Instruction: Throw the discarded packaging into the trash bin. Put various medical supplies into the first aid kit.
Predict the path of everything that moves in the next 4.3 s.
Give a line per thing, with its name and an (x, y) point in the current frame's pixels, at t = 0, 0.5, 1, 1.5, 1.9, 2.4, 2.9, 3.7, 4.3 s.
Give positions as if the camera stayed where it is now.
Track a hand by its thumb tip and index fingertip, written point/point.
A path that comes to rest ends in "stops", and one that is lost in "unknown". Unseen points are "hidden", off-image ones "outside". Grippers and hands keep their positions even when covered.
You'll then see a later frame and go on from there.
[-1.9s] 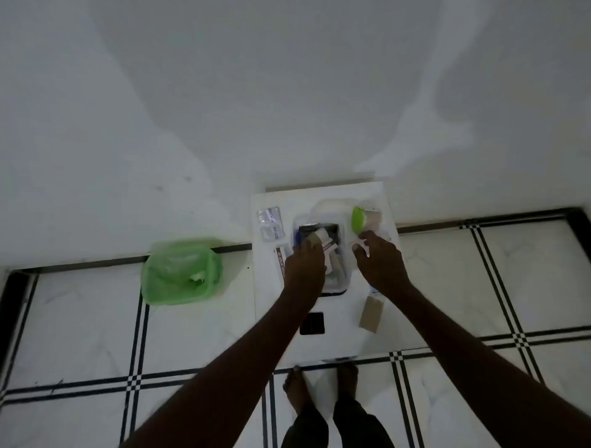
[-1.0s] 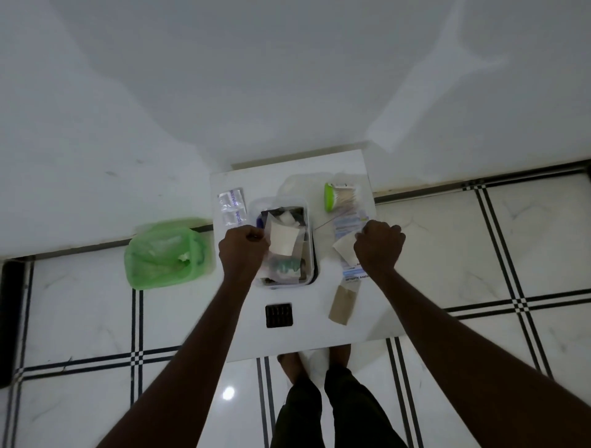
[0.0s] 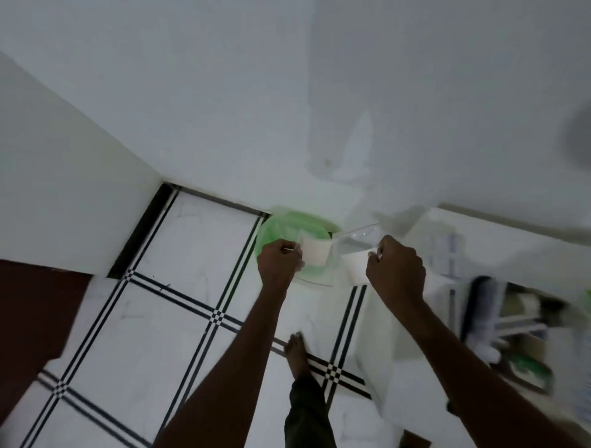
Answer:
clear wrapper with white paper: (315, 253) (272, 247) (270, 238) (286, 234) hidden hidden hidden hidden hidden
clear wrapper with white paper: (357, 254) (291, 250) (288, 248) hidden hidden hidden hidden hidden hidden
tan bandage roll: (558, 446) (558, 446) (558, 446) (558, 446) (558, 446) outside (580, 390) (558, 369) outside
black pill blister pack: (451, 406) (451, 406) (451, 406) (451, 406) (451, 406) (451, 406) (472, 400) (519, 312) (541, 297)
slim white and red ointment box: (519, 328) (519, 328) (519, 328) (519, 328) (519, 328) (519, 328) (519, 328) (540, 326) (536, 328)
left hand: (298, 255)/(300, 252) (266, 246)/(267, 247) (274, 246)/(277, 245) (330, 230)/(338, 230) (507, 320)/(514, 316) (553, 441)/(546, 427) (472, 419)/(474, 389) (518, 315)/(524, 302) (537, 293)/(537, 290)
right hand: (377, 254)/(384, 256) (302, 250)/(304, 246) (295, 252)/(296, 253) (361, 228)/(358, 229) outside outside/(587, 437) (539, 379)/(584, 362) (539, 369)/(538, 334) (538, 371)/(543, 346)

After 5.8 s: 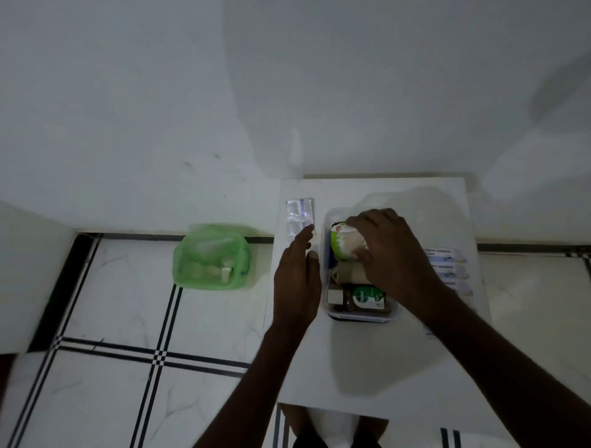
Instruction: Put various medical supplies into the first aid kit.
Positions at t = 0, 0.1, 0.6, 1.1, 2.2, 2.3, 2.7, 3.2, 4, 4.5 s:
slim white and red ointment box: (300, 283) (300, 283) (301, 265) (338, 234) (386, 238) (385, 237) (390, 238) (396, 239) stops
silver foil pill strip: (300, 216) (300, 216) (300, 216) (300, 216) (300, 216) (300, 216) (299, 216) (296, 207) (371, 273) (371, 273)
strip of antiseptic bandages: (450, 280) (450, 280) (450, 280) (450, 280) (450, 280) (450, 280) (450, 280) (450, 280) (442, 285) (384, 248)
left hand: (309, 254)/(310, 229) (303, 260)/(301, 237) (317, 279)/(298, 249) (344, 247)/(328, 222) (351, 263)/(358, 236) (352, 256)/(356, 233) (305, 225)/(282, 213) (287, 212)/(287, 220) (358, 257)/(343, 234) (313, 245)/(315, 231)
right hand: (359, 258)/(351, 225) (359, 254)/(349, 224) (360, 262)/(357, 220) (414, 237)/(406, 230) (380, 260)/(397, 217) (379, 257)/(397, 217) (325, 250)/(340, 210) (328, 250)/(342, 217) (434, 296)/(476, 284) (402, 251)/(412, 240)

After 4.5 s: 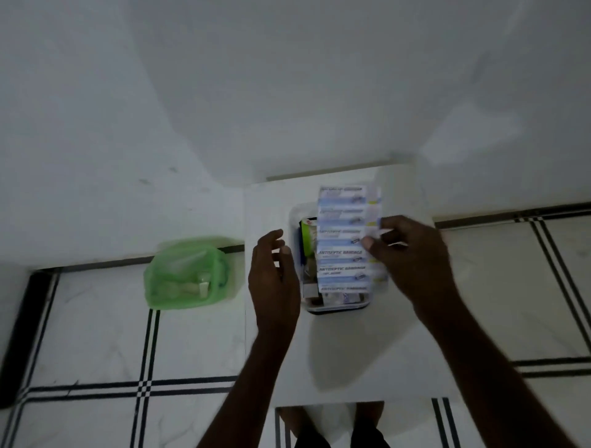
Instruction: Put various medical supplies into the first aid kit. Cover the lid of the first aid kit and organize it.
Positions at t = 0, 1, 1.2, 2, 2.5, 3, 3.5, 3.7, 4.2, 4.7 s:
strip of antiseptic bandages: (347, 239) (326, 247) (326, 247) hidden hidden hidden hidden hidden hidden hidden
clear plastic first aid box: (332, 259) (333, 245) (337, 245) (309, 254) (342, 248) stops
black lid with first aid label: (334, 311) (387, 262) (429, 236) (346, 246) (342, 244) stops
left hand: (281, 246)/(281, 232) (294, 244)/(295, 238) (297, 247)/(299, 245) (289, 258)/(300, 249) (306, 247)/(303, 232) (321, 281)/(310, 268) (304, 222)/(297, 221) (301, 194)/(316, 207) (301, 195)/(306, 194) (324, 229)/(300, 201)
right hand: (365, 239)/(372, 228) (400, 256)/(401, 254) (441, 225)/(448, 204) (342, 250)/(345, 236) (372, 244)/(378, 232) (377, 279)/(380, 281) (374, 206)/(373, 217) (353, 185)/(347, 210) (355, 185)/(349, 207) (355, 225)/(370, 203)

